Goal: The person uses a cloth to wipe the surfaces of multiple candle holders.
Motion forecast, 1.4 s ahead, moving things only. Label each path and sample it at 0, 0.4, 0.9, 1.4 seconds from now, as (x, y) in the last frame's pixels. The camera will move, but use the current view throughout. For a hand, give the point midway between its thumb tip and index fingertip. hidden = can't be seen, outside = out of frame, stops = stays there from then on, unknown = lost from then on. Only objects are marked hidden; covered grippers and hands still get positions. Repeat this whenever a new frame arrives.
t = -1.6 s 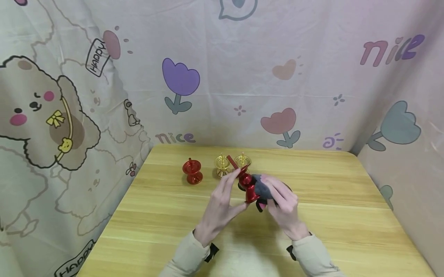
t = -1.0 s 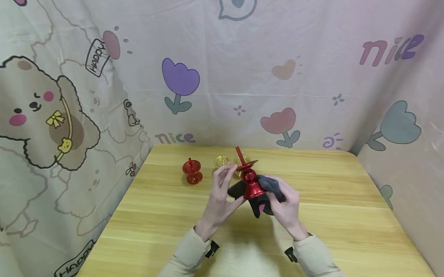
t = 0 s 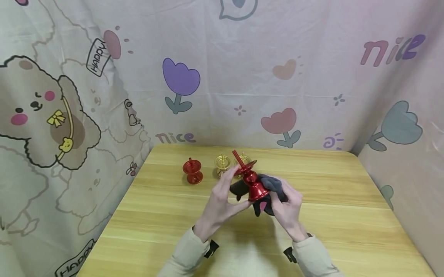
left hand: (240, 184) (237, 184) (243, 187) (238, 173)

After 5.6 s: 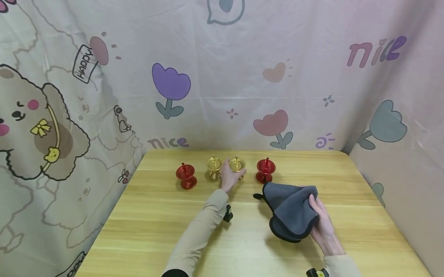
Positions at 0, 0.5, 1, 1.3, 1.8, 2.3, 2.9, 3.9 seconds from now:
gold candle holder: (237, 167) (236, 169) (235, 174) (237, 184) (243, 193) (245, 196) (247, 195) (242, 194)
dark gray cloth: hidden hidden (279, 213) (275, 202) (275, 202) (270, 198) (269, 196) (263, 202)
left hand: (233, 164) (233, 165) (232, 170) (233, 178) (240, 186) (244, 188) (245, 187) (251, 199)

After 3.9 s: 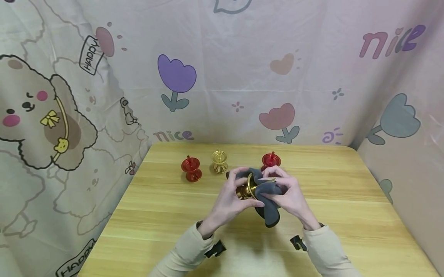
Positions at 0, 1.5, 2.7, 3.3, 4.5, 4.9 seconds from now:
gold candle holder: (247, 189) (244, 193) (246, 196) (244, 196) (245, 196) (244, 200)
left hand: (256, 193) (252, 193) (252, 195) (247, 191) (244, 186) (244, 187)

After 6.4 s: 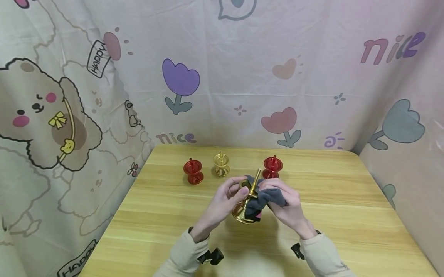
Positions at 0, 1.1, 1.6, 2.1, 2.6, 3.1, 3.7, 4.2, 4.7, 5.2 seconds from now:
gold candle holder: (248, 200) (256, 195) (250, 197) (250, 195) (253, 197) (252, 199) (252, 199) (253, 198) (254, 199) (245, 186)
left hand: (244, 185) (248, 200) (245, 199) (246, 200) (245, 201) (245, 202) (247, 203) (248, 204) (247, 204) (238, 192)
right hand: (259, 195) (267, 190) (262, 190) (263, 190) (266, 191) (265, 193) (265, 192) (266, 192) (265, 192) (265, 186)

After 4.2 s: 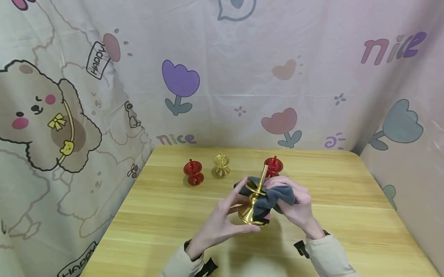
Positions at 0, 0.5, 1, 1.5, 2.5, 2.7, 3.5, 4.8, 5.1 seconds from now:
gold candle holder: (253, 199) (254, 201) (245, 188) (246, 189) (248, 189) (251, 189) (249, 187) stops
dark gray cloth: (271, 199) (272, 199) (270, 202) (262, 207) (261, 207) (268, 210) (266, 208) (265, 208) (260, 208)
left hand: (248, 205) (248, 205) (238, 194) stops
right hand: (267, 194) (266, 193) (266, 187) (255, 196) (260, 195) (260, 193) stops

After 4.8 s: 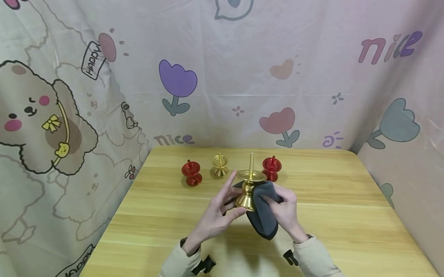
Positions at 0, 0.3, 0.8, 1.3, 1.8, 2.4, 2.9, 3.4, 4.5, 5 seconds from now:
dark gray cloth: (264, 209) (258, 209) (260, 210) (260, 209) (258, 210) (257, 211) (262, 212) (251, 212) (260, 205) (258, 208)
right hand: (255, 193) (255, 194) (254, 194) (255, 193) (255, 195) (254, 197) (255, 197) (252, 204) (252, 203) (252, 198)

